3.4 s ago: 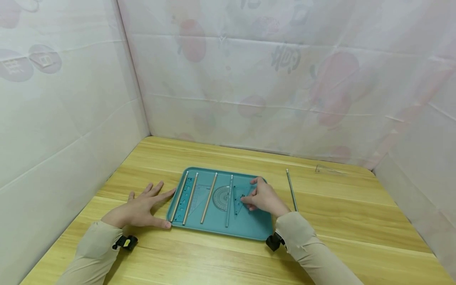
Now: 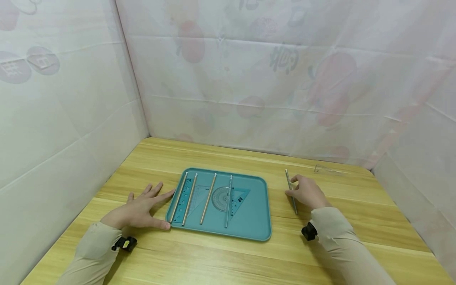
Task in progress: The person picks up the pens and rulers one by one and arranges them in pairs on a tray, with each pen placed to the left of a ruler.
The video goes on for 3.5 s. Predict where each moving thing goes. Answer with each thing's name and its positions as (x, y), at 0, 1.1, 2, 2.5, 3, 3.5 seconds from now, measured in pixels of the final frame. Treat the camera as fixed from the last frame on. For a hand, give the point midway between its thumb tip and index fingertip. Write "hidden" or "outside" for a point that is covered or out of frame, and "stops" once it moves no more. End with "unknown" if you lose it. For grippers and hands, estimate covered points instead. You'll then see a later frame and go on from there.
blue-green pencil: (291, 192) (299, 192) (298, 194) (294, 194) (287, 195) (277, 195)
right hand: (296, 188) (306, 191) (304, 192) (301, 191) (293, 190) (283, 190)

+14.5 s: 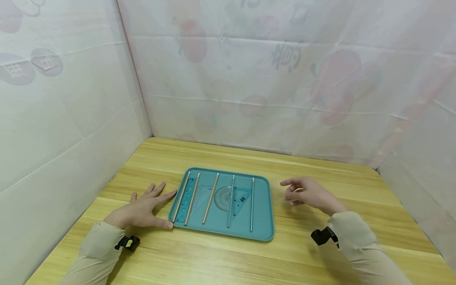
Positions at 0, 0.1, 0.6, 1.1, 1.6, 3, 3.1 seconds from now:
clear triangle ruler: (284, 196) (280, 196) (267, 200) (263, 202) (262, 203) (259, 208) (258, 209)
right hand: (290, 190) (286, 192) (277, 196) (273, 198) (271, 201) (268, 203) (267, 203)

